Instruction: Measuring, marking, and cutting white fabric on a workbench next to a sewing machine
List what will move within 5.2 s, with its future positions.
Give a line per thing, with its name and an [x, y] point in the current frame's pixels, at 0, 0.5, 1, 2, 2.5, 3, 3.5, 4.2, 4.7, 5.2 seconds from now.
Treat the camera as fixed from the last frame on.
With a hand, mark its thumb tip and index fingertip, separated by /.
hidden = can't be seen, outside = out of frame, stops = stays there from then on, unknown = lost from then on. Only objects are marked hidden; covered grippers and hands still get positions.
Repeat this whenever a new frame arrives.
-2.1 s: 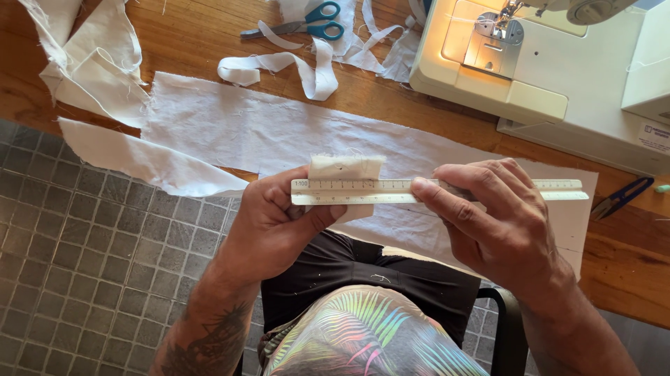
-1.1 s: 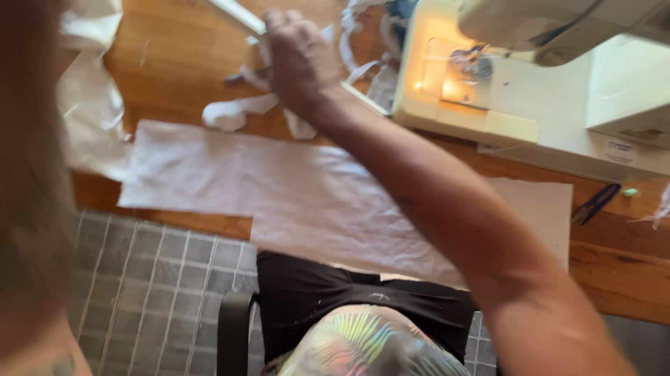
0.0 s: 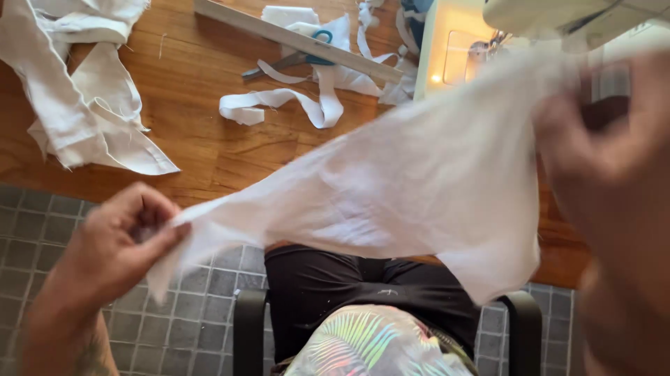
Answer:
teal-handled scissors: [293, 60] [293, 60] [293, 60] [293, 60] [293, 60] [293, 60] hidden hidden hidden [431, 317]
long white fabric panel: [387, 188] [302, 197] [318, 156] [331, 161] [270, 118] [271, 22] [223, 162] [284, 205] [312, 194] [319, 180]
left hand: [187, 232]/[176, 227] [309, 305]/[305, 276] [310, 250]/[297, 267] [350, 250]/[346, 240] [143, 101]/[172, 79] outside [293, 145]/[283, 126] [305, 204]/[313, 189] [311, 227]/[308, 208] [324, 224]/[309, 214]
right hand: [556, 90]/[575, 97] [269, 85]/[224, 23] outside [481, 209]/[476, 195] [459, 231]/[470, 198] [335, 140]/[328, 131] [228, 59]/[216, 56] [448, 169]/[450, 172] unknown

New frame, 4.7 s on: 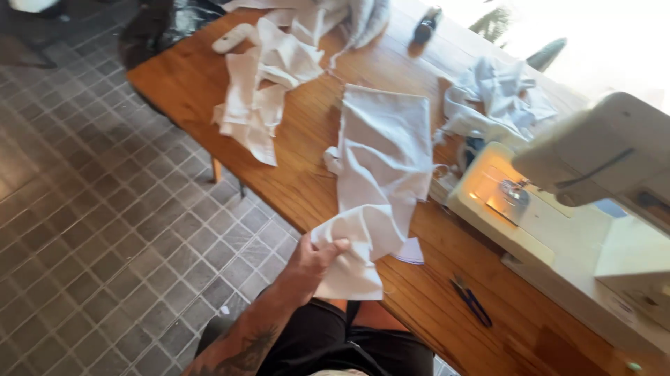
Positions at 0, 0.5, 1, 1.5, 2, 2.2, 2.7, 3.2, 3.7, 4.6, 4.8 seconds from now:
teal-handled scissors: hidden [408, 352] [371, 313] [365, 318] [364, 313] [364, 313] [368, 314] [370, 310] [366, 306] [365, 302] [365, 311]
long white fabric panel: [377, 188] [382, 190] [377, 187] [375, 193] [377, 194] [378, 195] [378, 196] [377, 195] [372, 199] [368, 206] [370, 205]
left hand: [347, 241]/[348, 234] [357, 244]/[346, 237] [349, 261]/[348, 258] [355, 283]/[356, 269] [356, 291]/[350, 278] [358, 291]/[351, 277] [358, 295]/[351, 276] [358, 298]/[348, 268] [353, 306]/[349, 282] [350, 311]/[346, 289] [353, 296]/[351, 285]

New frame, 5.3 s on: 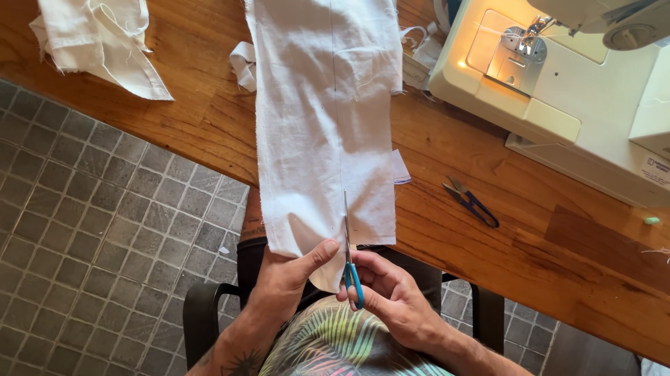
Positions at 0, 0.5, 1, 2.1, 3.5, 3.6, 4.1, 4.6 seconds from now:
teal-handled scissors: [349, 258] [353, 269] [354, 266] [353, 261] [360, 241] [360, 241] [361, 233] [361, 226]
left hand: [334, 244]/[318, 212] [332, 244]/[330, 218] [337, 248]/[346, 218] [337, 258]/[346, 240] [334, 262]/[339, 241] [334, 264]/[338, 240] [337, 267]/[343, 247] [337, 265]/[344, 245]
right hand: [350, 294]/[341, 256] [359, 306]/[341, 277] [361, 302]/[343, 269] [359, 297]/[342, 262] [374, 276]/[349, 243] [374, 276]/[348, 243] [376, 269]/[350, 237] [375, 259]/[349, 229]

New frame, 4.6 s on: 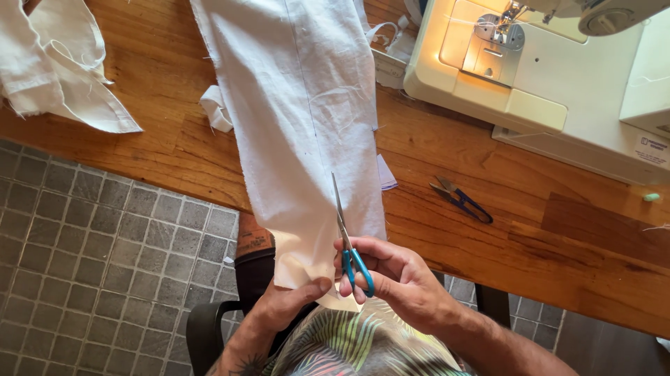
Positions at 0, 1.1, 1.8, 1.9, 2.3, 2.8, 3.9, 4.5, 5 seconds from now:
teal-handled scissors: [345, 242] [339, 216] [334, 212] [334, 210] [336, 201] [337, 195] [333, 177] [329, 162] [321, 145]
left hand: [328, 280]/[335, 258] [327, 283]/[332, 247] [329, 285]/[339, 251] [329, 285]/[341, 255] [330, 286]/[343, 259] [328, 285]/[337, 253] [335, 293]/[357, 281] stops
right hand: [361, 278]/[336, 245] [351, 251]/[330, 225] [347, 248]/[327, 219] [347, 247]/[327, 218] [348, 236]/[327, 210] [351, 228]/[326, 204] [350, 208]/[321, 185] [347, 192]/[320, 169] [336, 177]/[313, 156]

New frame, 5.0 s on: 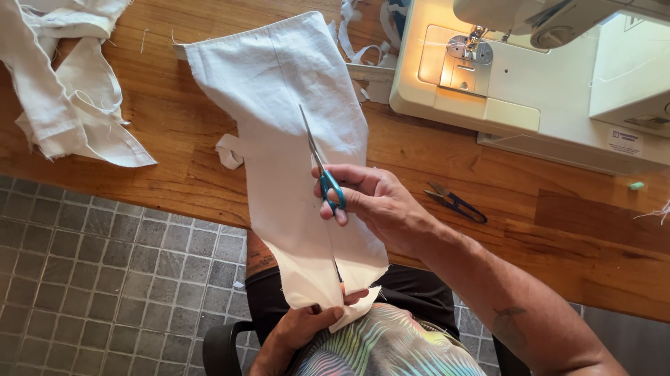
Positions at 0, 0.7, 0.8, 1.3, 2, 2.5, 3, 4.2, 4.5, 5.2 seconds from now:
teal-handled scissors: [318, 164] [316, 144] [316, 143] [311, 130] [309, 115] [305, 105] [299, 96] [297, 77] [298, 69] [300, 55]
left hand: [342, 308]/[364, 295] [343, 309]/[364, 295] [344, 306]/[363, 296] [344, 307]/[363, 299] [343, 309]/[358, 301] [341, 308]/[349, 293] [342, 308]/[352, 298] [343, 307]/[341, 297] [345, 307]/[343, 297] [349, 306]/[353, 300]
right hand: [334, 192]/[312, 174] [333, 170]/[308, 158] [330, 170]/[307, 155] [325, 154]/[304, 145] [322, 137]/[301, 132] [315, 125]/[296, 121] [309, 118]/[291, 111] [306, 96]/[287, 93] [306, 91]/[287, 85] [310, 76]/[290, 71]

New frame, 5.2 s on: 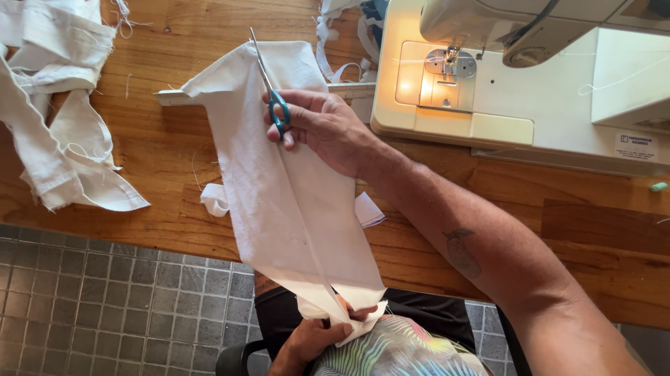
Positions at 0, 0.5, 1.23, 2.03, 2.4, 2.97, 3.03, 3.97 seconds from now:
teal-handled scissors: [268, 87] [264, 74] [254, 60] [313, 102] hidden hidden hidden hidden
long white fabric panel: [285, 183] [284, 184] [283, 190] [288, 202] [295, 201] [293, 205] [288, 205] [343, 255]
white fabric strip: hidden hidden hidden [312, 190] hidden hidden hidden [240, 37]
left hand: [352, 327]/[356, 319] [350, 327]/[359, 319] [348, 328]/[368, 316] [302, 299]/[306, 281] [303, 301]/[309, 283] [247, 320]/[253, 314] [236, 322]/[244, 316] [162, 295]/[163, 287]
right hand: [279, 108]/[262, 102] [273, 94]/[256, 90] [260, 91]/[253, 70] [315, 125]/[310, 91] unknown

